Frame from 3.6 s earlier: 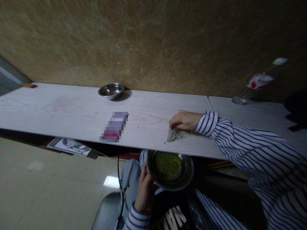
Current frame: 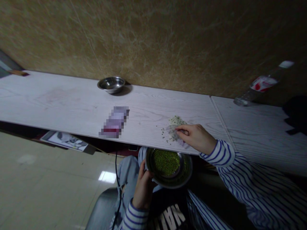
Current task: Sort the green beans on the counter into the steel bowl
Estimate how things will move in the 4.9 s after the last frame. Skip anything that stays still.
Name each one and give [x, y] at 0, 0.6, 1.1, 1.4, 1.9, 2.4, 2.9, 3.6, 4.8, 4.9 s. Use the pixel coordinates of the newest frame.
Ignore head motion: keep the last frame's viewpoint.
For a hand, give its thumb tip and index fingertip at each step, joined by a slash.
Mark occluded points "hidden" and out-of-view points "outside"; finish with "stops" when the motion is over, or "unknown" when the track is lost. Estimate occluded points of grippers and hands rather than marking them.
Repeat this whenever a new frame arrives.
clear plastic protractor: [178, 136] [175, 136] [178, 138] [176, 141] [180, 143] [181, 144] [177, 144] [176, 144] [180, 136] [180, 134]
right hand: [178, 131]/[173, 130] [176, 131]/[171, 130] [180, 133]/[175, 132] [180, 139]/[173, 137] [186, 143]/[178, 136] [187, 143]/[179, 135] [183, 144]/[176, 138] [183, 145]/[175, 138] [184, 133]/[178, 127] [185, 132]/[179, 126]

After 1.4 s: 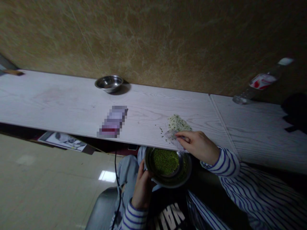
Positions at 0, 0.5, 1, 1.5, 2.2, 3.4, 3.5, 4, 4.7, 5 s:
clear plastic protractor: [176, 140] [180, 142] [181, 143] [176, 143] [176, 143] [180, 135] stops
right hand: [179, 138]/[173, 136] [185, 142]/[177, 135] [186, 141]/[179, 134] [183, 143]/[175, 136] [183, 143]/[175, 137] [184, 132]/[178, 126] [184, 131]/[179, 125] [181, 130]/[176, 125] [181, 133]/[175, 128] [182, 131]/[177, 125]

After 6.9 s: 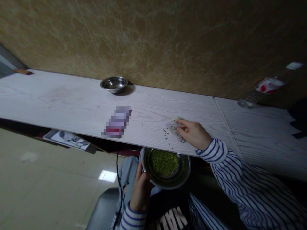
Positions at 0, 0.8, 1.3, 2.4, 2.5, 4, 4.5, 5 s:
clear plastic protractor: [177, 131] [153, 121] [157, 132] [181, 134] [191, 134] [182, 129] [187, 121] [192, 116]
large steel bowl of green beans: [166, 168] [165, 170] [167, 170] [168, 172] [168, 173] [177, 171] [181, 169] [183, 168]
pile of green beans and rice: [178, 129] [180, 133] [181, 135] [180, 129] [182, 130] [176, 125] [181, 127] [182, 126]
left hand: [151, 172]/[147, 156] [148, 174]/[144, 156] [150, 175]/[149, 158] [154, 177]/[149, 161] [154, 178]/[149, 163] [163, 171]/[156, 156] [167, 170]/[160, 154] [172, 170]/[162, 153]
right hand: [178, 128]/[174, 122] [154, 119]/[150, 118] [158, 129]/[153, 128] [186, 134]/[180, 128] [194, 133]/[188, 127] [186, 126]/[179, 124] [192, 117]/[186, 114] [195, 115]/[190, 110]

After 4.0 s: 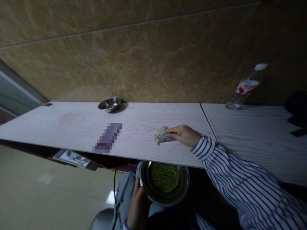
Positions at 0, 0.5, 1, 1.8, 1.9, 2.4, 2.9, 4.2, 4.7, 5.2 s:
clear plastic protractor: [167, 138] [170, 130] [175, 124] [166, 131] [166, 131] [166, 135] [166, 137] [168, 141] [174, 140] [174, 142]
large steel bowl of green beans: [164, 182] [167, 180] [170, 178] [166, 177] [166, 178] [165, 177] stops
left hand: [147, 183]/[145, 167] [151, 181]/[147, 165] [155, 181]/[149, 164] [150, 181]/[147, 166] stops
right hand: [170, 134]/[164, 133] [173, 126]/[168, 123] [178, 123]/[173, 119] [170, 128]/[166, 126] [170, 129]/[166, 127] [169, 132]/[164, 131] [169, 134]/[163, 133] [171, 136]/[166, 136] [177, 134]/[171, 134] [176, 137]/[170, 137]

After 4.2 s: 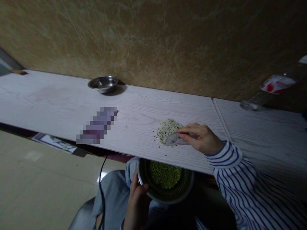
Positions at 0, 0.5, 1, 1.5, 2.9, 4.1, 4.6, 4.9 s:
clear plastic protractor: [176, 139] [183, 138] [182, 141] [186, 138] [186, 144] [179, 142] [174, 141] [178, 134]
right hand: [181, 133]/[173, 133] [187, 132]/[180, 131] [185, 135]/[178, 134] [189, 132]/[181, 130] [187, 138]/[179, 136] [181, 139]/[175, 135] [177, 137]/[170, 134] [181, 130]/[175, 127]

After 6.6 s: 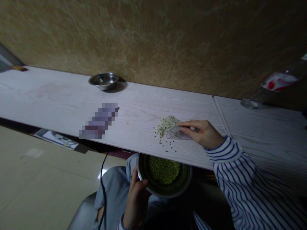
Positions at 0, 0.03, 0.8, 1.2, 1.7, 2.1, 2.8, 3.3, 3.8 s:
clear plastic protractor: [177, 134] [177, 134] [179, 137] [178, 135] [176, 138] [174, 136] [172, 135] [170, 137] [178, 129]
right hand: [182, 128]/[175, 127] [182, 128]/[175, 127] [182, 133]/[175, 130] [181, 130]/[175, 128] [178, 133]/[172, 130] [177, 132]/[171, 129] [175, 131]/[169, 128] [173, 132]/[166, 129] [180, 123]/[175, 120]

